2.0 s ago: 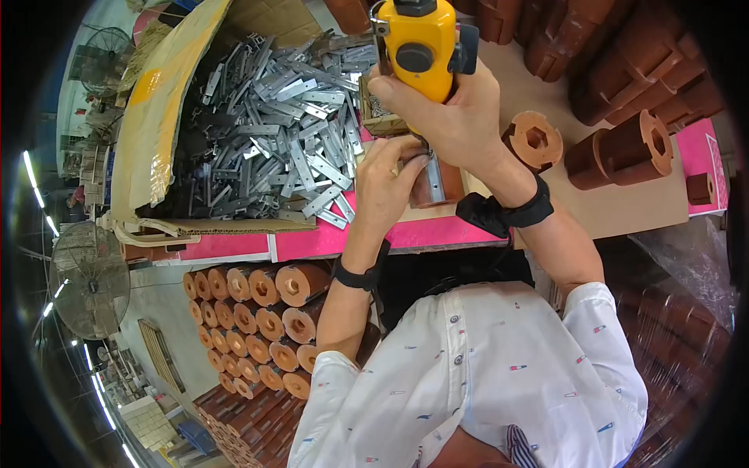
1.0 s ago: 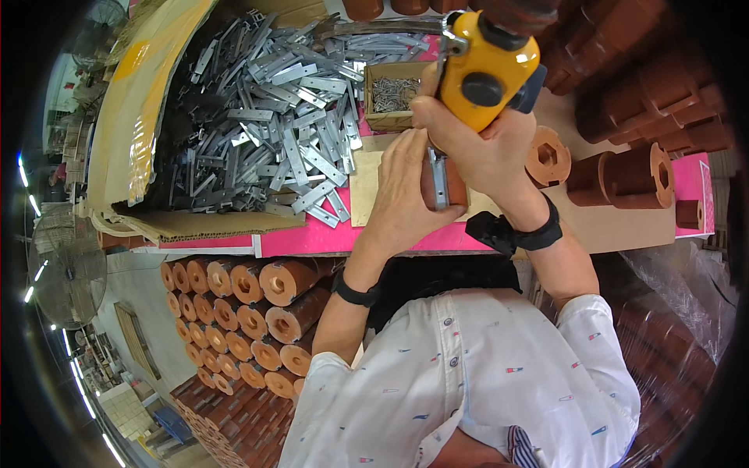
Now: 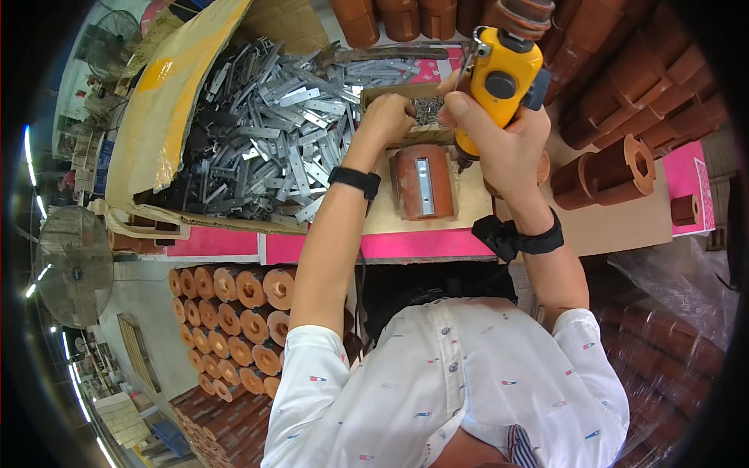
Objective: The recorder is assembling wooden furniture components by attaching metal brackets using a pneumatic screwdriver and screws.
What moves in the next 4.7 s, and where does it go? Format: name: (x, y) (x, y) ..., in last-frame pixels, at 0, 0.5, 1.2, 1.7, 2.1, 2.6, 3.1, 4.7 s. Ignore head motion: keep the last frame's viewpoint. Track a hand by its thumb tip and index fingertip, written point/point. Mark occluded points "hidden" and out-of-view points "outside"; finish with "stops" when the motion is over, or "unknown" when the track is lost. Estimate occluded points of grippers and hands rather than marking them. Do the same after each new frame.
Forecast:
yellow pneumatic screwdriver: (500, 84) (501, 91) (478, 85) (459, 95) (449, 95) (436, 100) (427, 106) (444, 121)
small silver screw: hidden hidden (414, 187) (428, 197) (427, 194) hidden hidden hidden
left hand: (413, 117)/(412, 109) (415, 109)/(413, 107) (412, 195)/(406, 170) (422, 207)/(415, 168) (421, 202)/(416, 170) (419, 199)/(418, 175) (418, 199)/(418, 183) (448, 212)/(426, 159)
right hand: (451, 99)/(458, 83) (457, 102)/(461, 86) (426, 105)/(424, 90) (405, 125)/(407, 102) (385, 137)/(403, 97) (383, 146)/(403, 96) (381, 155)/(404, 92) (390, 164)/(408, 116)

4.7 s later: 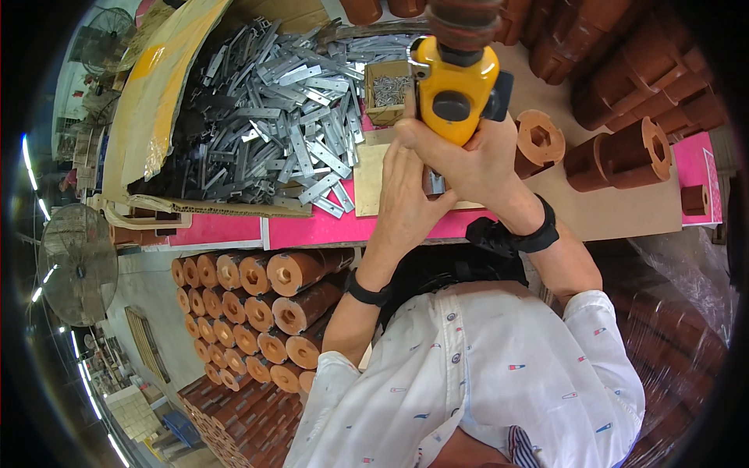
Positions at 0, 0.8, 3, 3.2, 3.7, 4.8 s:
yellow pneumatic screwdriver: (453, 94) (533, 85) (523, 99) (520, 98) stops
silver metal bracket: hidden hidden (365, 143) (372, 145) (401, 154) (436, 177)
left hand: (456, 192)/(432, 137) (420, 211)/(407, 138) (351, 158)/(345, 142) (361, 156)/(354, 144) (403, 167)/(394, 144) (438, 208)/(431, 161)
right hand: (394, 141)/(412, 88) (479, 119)/(493, 79) (474, 121)/(482, 92) (470, 123)/(479, 93) stops

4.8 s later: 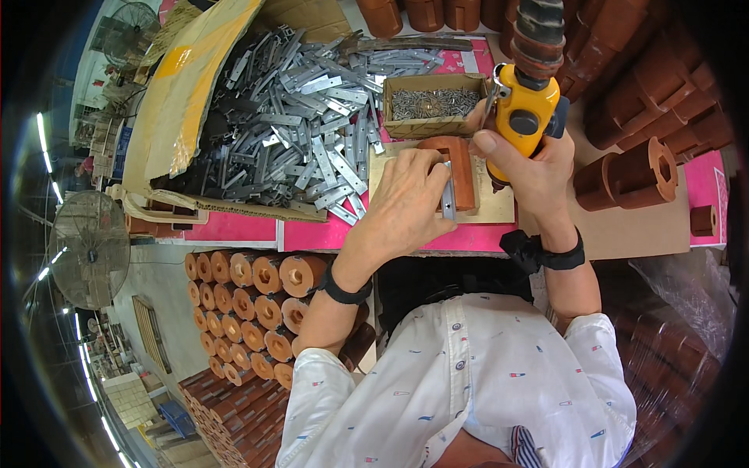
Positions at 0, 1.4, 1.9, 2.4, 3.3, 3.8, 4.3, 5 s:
yellow pneumatic screwdriver: (523, 117) (524, 98) (535, 93) (533, 82) (494, 57) (483, 59) (480, 60) (475, 58)
left hand: (448, 220)/(444, 175) (425, 127)/(416, 104) (437, 112)/(437, 108) (424, 90)/(420, 92) (437, 175)/(429, 150) (442, 175)/(436, 152) stops
right hand: (476, 138)/(486, 108) (476, 119)/(478, 93) (489, 110)/(495, 69) (478, 99)/(488, 73) (440, 78)/(444, 57) (426, 82)/(429, 62) stops

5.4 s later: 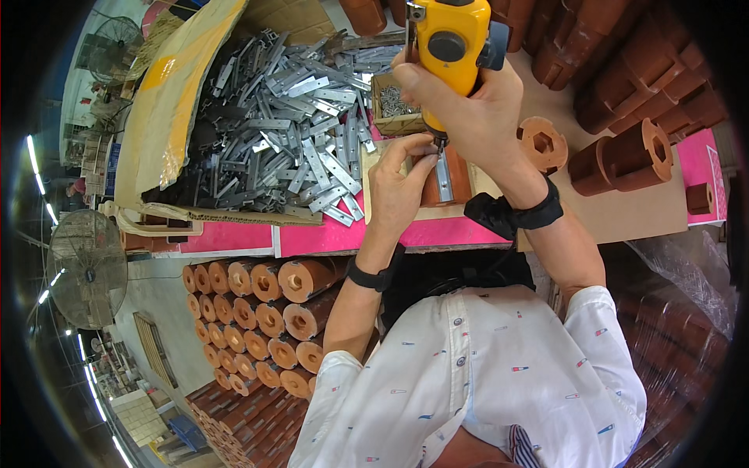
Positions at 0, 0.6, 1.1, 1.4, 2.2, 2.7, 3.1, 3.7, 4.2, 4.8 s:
yellow pneumatic screwdriver: (449, 49) (445, 56) (438, 64) (437, 67) (438, 66) (509, 64) (515, 76) (514, 73) (487, 63) (469, 74)
left hand: (432, 159)/(428, 138) (431, 161)/(427, 144) (455, 197)/(432, 133) (462, 204)/(432, 128) (461, 202)/(432, 128) (420, 100)/(416, 92) (425, 106)/(424, 102) (403, 98)/(403, 89) (431, 189)/(424, 159) (439, 190)/(434, 159)
right hand: (405, 75)/(409, 55) (394, 88)/(411, 54) (389, 105)/(406, 60) (389, 106)/(403, 67) (391, 105)/(401, 70) (463, 79)/(468, 60) (470, 91)/(474, 69) (468, 91)/(470, 70) (432, 90)/(430, 71) (412, 110)/(414, 81)

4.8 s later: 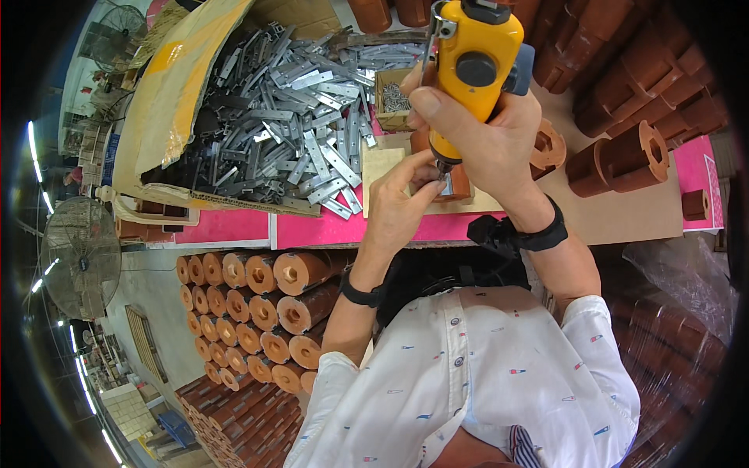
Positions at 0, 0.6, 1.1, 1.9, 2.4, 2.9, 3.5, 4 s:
yellow pneumatic screwdriver: (474, 68) (460, 72) (451, 80) (461, 102) (472, 104) (466, 94) (557, 143) (541, 135)
left hand: (438, 186)/(434, 154) (434, 182)/(434, 159) (435, 182)/(436, 164) (468, 196)/(442, 140) (467, 194)/(438, 128) (463, 196)/(436, 130) (444, 164)/(435, 132) (463, 210)/(429, 132)
right hand: (418, 99)/(421, 73) (404, 108)/(422, 70) (398, 122)/(417, 71) (400, 145)/(419, 80) (412, 141)/(425, 103) (414, 124)/(427, 89) (507, 147)/(523, 120) (499, 156)/(510, 121)

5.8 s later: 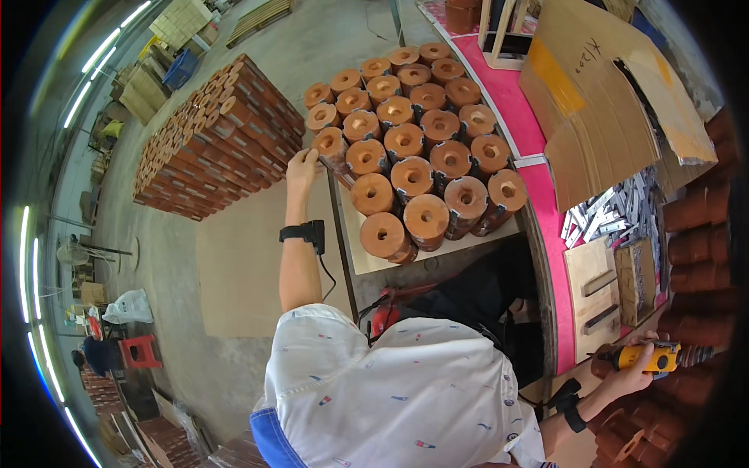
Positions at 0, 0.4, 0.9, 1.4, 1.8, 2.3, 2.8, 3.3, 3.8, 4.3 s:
yellow pneumatic screwdriver: (650, 357) (640, 369) (625, 432) (640, 414) (657, 371) (657, 355) (653, 355) (658, 336) (655, 358) (658, 352)
brown grooved wooden cylinder: hidden hidden (637, 384) (635, 370) (615, 313) stops
left hand: (316, 149)/(315, 150) (428, 146)/(428, 129) (599, 371)/(628, 365) (606, 364)/(632, 344) (614, 296)/(605, 272) (614, 292)/(608, 265) (591, 229)/(601, 209) (579, 201)/(596, 190) (602, 223)/(617, 209) (630, 250)/(636, 233)
right hand: (650, 343)/(661, 334) (635, 352)/(643, 356) (620, 411)/(633, 408) (637, 393)/(645, 392) (650, 353)/(664, 350) (651, 338)/(659, 337) (646, 335)/(654, 333) (649, 328)/(666, 326) (647, 339)/(655, 338) (649, 334)/(657, 333)

